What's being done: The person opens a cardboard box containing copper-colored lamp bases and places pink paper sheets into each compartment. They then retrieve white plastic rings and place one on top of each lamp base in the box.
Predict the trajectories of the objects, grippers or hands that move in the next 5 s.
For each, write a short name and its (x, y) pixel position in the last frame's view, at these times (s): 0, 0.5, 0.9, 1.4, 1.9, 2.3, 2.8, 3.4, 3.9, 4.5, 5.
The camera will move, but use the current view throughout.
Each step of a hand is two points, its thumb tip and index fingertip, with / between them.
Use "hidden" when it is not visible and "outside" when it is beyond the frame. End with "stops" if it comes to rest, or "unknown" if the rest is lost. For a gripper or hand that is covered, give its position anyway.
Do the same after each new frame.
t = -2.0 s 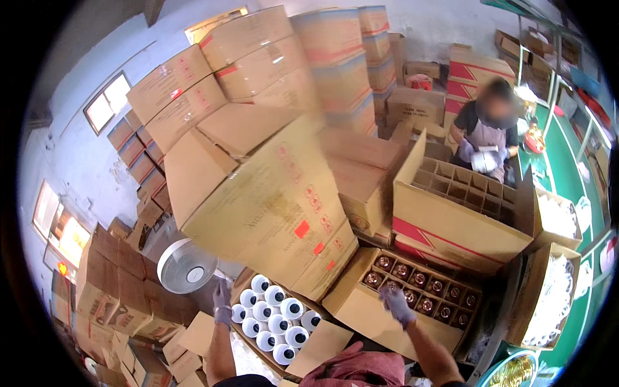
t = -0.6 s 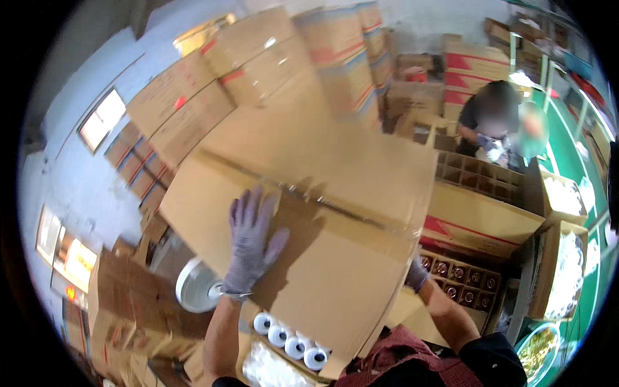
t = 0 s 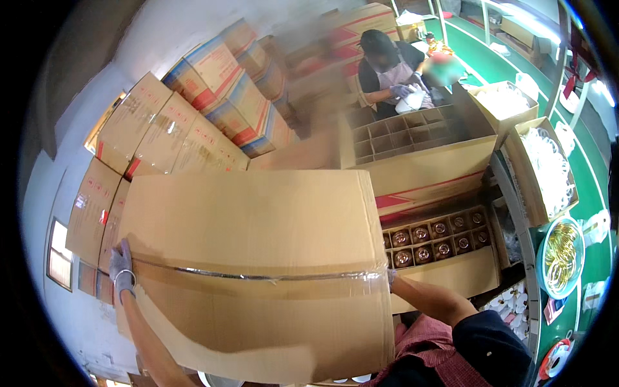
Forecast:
cardboard box of copper lamp bases: (256, 266) (347, 281) (446, 272) (446, 251) (440, 279) (440, 263) (418, 246) (414, 254) (420, 248) (432, 236) (423, 257)
left hand: (118, 242)/(111, 245) (205, 276)/(211, 276) (338, 279)/(330, 284) (368, 268)/(367, 274) (387, 369)/(381, 356) (433, 290)/(431, 285) (353, 295)/(346, 285) (373, 294)/(356, 292) (370, 235)/(356, 228) (354, 192)/(350, 201) (381, 215)/(373, 209)
right hand: (350, 248)/(340, 252) (469, 281)/(464, 285) (545, 264)/(540, 267) (527, 234)/(523, 237) (479, 354)/(474, 355) (464, 334)/(463, 332) (524, 181)/(521, 174) (520, 168)/(520, 157) (505, 160)/(508, 145) (509, 155)/(508, 141) (484, 188)/(488, 186)

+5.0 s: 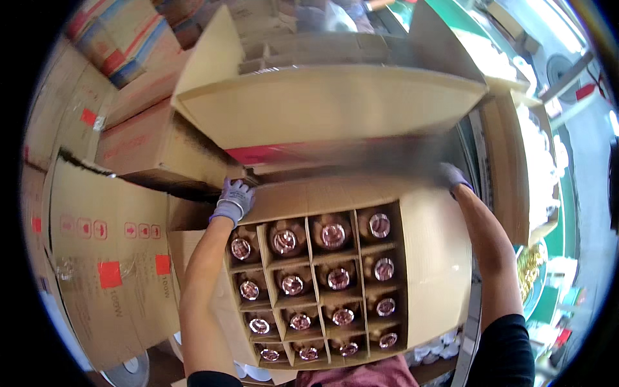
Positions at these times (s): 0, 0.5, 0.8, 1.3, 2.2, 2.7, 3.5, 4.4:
cardboard box of copper lamp bases: (319, 276) (357, 275) (396, 270) (408, 277) (472, 296) (450, 298) (371, 268) (414, 270)
left hand: (257, 200)/(248, 189) (284, 206)/(282, 196) (421, 190)/(416, 180) (408, 192)/(404, 188) (437, 235)/(459, 217) (424, 209)/(441, 192) (302, 190)/(286, 192) (427, 282)/(440, 266)
right hand: (427, 179)/(433, 176) (450, 292)/(446, 290) (519, 283)/(522, 269) (495, 337)/(511, 326) (501, 363)/(496, 356) (465, 344)/(461, 336) (448, 313)/(453, 299) (497, 350)/(497, 358)

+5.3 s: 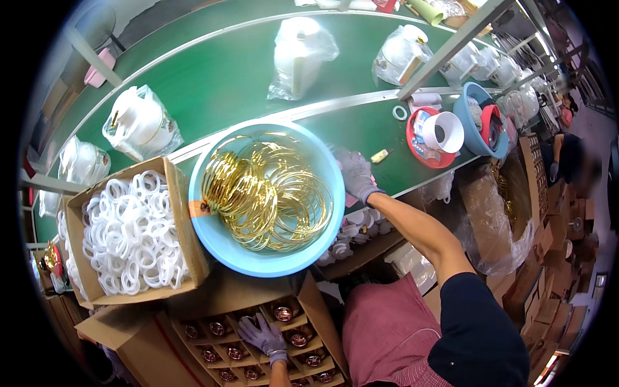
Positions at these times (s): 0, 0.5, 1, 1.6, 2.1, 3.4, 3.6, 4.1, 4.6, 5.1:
cardboard box of copper lamp bases: (256, 339) (254, 337) (254, 337) (253, 337) (262, 344) (269, 351) stops
stack of pink paper sheets: (352, 189) (352, 189) (353, 174) (358, 175) (396, 185) (313, 362) (322, 341) (316, 355) (311, 338) (317, 345)
right hand: (336, 166)/(342, 146) (332, 161)/(340, 150) (352, 179)/(365, 169) (363, 178)/(362, 161) (408, 190)/(414, 176) (326, 350)/(320, 339) (337, 328)/(329, 318) (325, 350)/(317, 340) (323, 329)/(318, 318) (327, 341)/(320, 326)

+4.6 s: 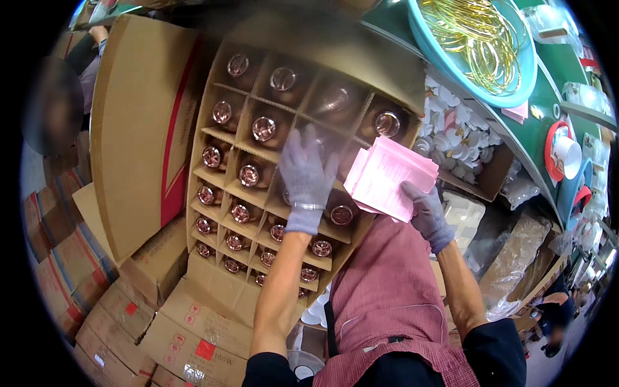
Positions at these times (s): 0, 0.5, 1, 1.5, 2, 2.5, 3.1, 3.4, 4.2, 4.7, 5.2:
stack of pink paper sheets: (392, 179) (389, 192) (431, 196) (411, 199) (406, 190) (430, 183) (411, 188) (436, 181) (442, 173) (392, 122) (440, 156)
pink paper sheet: hidden hidden (362, 201) (359, 197) (352, 175) (365, 167) hidden hidden hidden hidden hidden
pink paper sheet: hidden hidden hidden hidden hidden hidden hidden (377, 175) (383, 129) hidden hidden
left hand: (332, 154)/(308, 127) (369, 192)/(352, 182) (337, 201)/(349, 196) (348, 199)/(351, 185) (332, 181)/(332, 166) (366, 183)/(359, 163) (387, 184)/(375, 175) (358, 178)/(364, 168) (366, 134)/(373, 120) (360, 136)/(360, 123) (395, 143)/(391, 116)
right hand: (405, 183)/(403, 168) (397, 199)/(394, 179) (442, 204)/(426, 191) (423, 205)/(421, 188) (420, 197)/(397, 188) (442, 194)/(427, 183) (421, 194)/(417, 174) (449, 187)/(439, 177) (455, 180)/(449, 166) (416, 138)/(397, 127) (455, 166)/(443, 153)

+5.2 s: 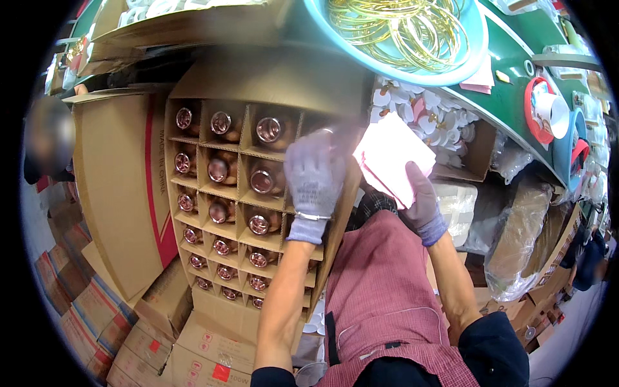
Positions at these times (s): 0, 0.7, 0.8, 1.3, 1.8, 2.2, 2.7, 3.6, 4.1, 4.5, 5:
stack of pink paper sheets: (393, 158) (334, 201) (346, 185) (307, 214) (323, 203) (330, 196) (327, 197) (305, 195) (310, 191) (331, 183) (327, 193)
pink paper sheet: hidden (283, 200) (277, 213) (250, 234) (221, 170) (218, 169) (223, 172) hidden hidden hidden hidden
pink paper sheet: hidden hidden hidden hidden hidden hidden hidden hidden hidden (276, 172) (273, 221)
left hand: (337, 157)/(323, 133) (279, 209)/(282, 199) (258, 222)/(265, 209) (250, 234)/(255, 208) (214, 170)/(213, 157) (219, 172)/(209, 159) (228, 177)/(219, 163) (225, 174)/(218, 168) (287, 196)/(279, 188) (269, 189)/(271, 183) (268, 209)/(284, 192)
right hand: (411, 164)/(397, 153) (350, 198)/(347, 182) (361, 190)/(356, 175) (323, 214)/(321, 198) (341, 207)/(338, 194) (349, 201)/(343, 186) (345, 197)/(338, 189) (325, 193)/(323, 179) (327, 196)/(321, 182) (352, 186)/(349, 173) (339, 191)/(334, 172)

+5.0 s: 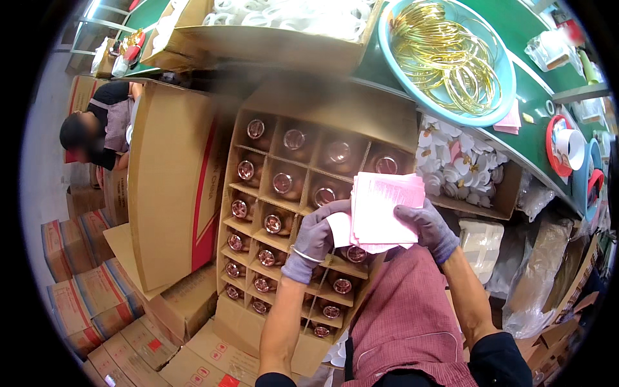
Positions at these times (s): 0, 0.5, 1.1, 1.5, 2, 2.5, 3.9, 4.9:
stack of pink paper sheets: (387, 211) (418, 176) (415, 184) (376, 202) (371, 206) (362, 170) (341, 157) (341, 144)
pink paper sheet: (339, 228) (325, 168) hidden hidden hidden hidden hidden hidden
pink paper sheet: hidden hidden hidden hidden (317, 217) (288, 164) hidden hidden
pink paper sheet: hidden hidden hidden hidden hidden hidden (280, 189) (252, 133)
left hand: (338, 216)/(352, 205) (314, 178)/(318, 165) (354, 172)/(343, 151) (355, 202)/(349, 199) (302, 221)/(309, 208) (278, 170)/(278, 161) (256, 200)/(259, 196) (233, 144)/(234, 136)
right hand: (399, 208)/(393, 193) (429, 183)/(425, 171) (428, 191)/(423, 179) (390, 205)/(386, 189) (384, 200)/(372, 191) (377, 188)/(371, 170) (352, 152)/(346, 151) (354, 143)/(349, 135)

